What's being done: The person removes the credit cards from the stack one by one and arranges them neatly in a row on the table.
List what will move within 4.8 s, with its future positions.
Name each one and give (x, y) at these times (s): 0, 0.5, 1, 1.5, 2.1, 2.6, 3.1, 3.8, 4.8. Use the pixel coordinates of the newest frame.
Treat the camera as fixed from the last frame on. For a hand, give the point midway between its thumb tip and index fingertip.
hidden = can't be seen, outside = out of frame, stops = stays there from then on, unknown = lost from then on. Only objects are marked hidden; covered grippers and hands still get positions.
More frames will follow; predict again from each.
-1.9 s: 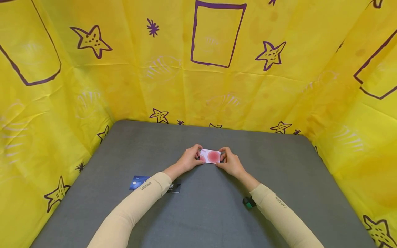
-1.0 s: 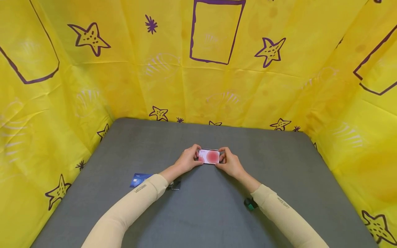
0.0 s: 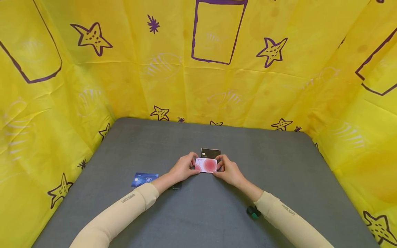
white card with red circles: (206, 165) (204, 169) (202, 173) (200, 177) (197, 181) (195, 184) stops
left hand: (196, 166) (195, 170) (193, 175) (190, 179) (186, 183) stops
right hand: (213, 168) (211, 172) (209, 177) (207, 180) (204, 184) stops

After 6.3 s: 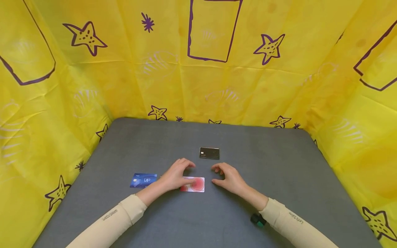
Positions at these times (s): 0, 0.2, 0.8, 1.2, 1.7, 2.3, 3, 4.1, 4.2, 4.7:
left hand: (193, 175) (194, 174) (196, 169) (198, 164) (199, 158) (200, 155) stops
right hand: (210, 176) (212, 174) (215, 167) (217, 162) (218, 158) (217, 155) stops

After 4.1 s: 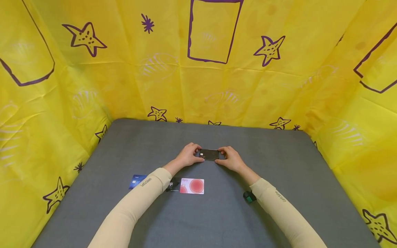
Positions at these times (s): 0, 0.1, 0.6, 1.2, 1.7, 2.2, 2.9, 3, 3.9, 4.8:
black chip card: (209, 155) (209, 155) (209, 155) (210, 154) (210, 155) (210, 158) (212, 163) (212, 165) (215, 176) (218, 184)
left hand: (200, 155) (201, 155) (201, 155) (201, 154) (201, 155) (201, 158) (202, 165) (202, 166) (206, 178) (209, 187)
right hand: (214, 157) (215, 157) (215, 156) (215, 156) (216, 157) (216, 159) (218, 166) (218, 167) (223, 178) (226, 187)

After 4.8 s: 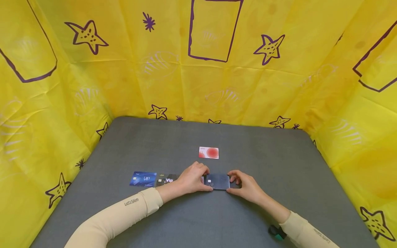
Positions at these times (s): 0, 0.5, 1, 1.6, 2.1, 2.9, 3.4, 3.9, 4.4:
left hand: (208, 184) (209, 187) (208, 186) (207, 186) (207, 186) (206, 186) (206, 185) (204, 180) (200, 173)
right hand: (226, 184) (227, 188) (226, 188) (225, 187) (224, 187) (224, 187) (223, 185) (221, 181) (218, 175)

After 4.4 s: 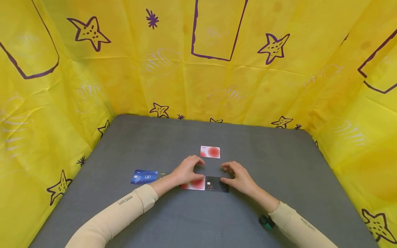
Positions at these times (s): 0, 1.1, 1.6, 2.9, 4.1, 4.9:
left hand: (202, 172) (198, 159) (197, 156) (200, 153) stops
right hand: (219, 175) (216, 161) (216, 156) stops

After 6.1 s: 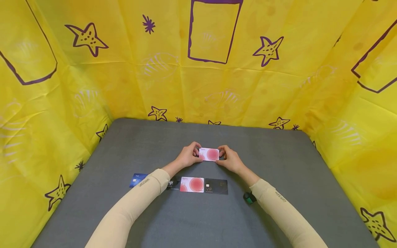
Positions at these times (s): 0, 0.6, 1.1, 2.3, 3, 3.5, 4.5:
white card with red circles: (209, 154) (210, 156) (210, 160) (215, 171) (220, 179) (226, 183) (240, 184)
left hand: (199, 154) (200, 157) (200, 161) (204, 173) (209, 181) (216, 184) (229, 187)
right hand: (215, 156) (216, 159) (217, 162) (222, 174) (228, 183) (234, 186) (247, 188)

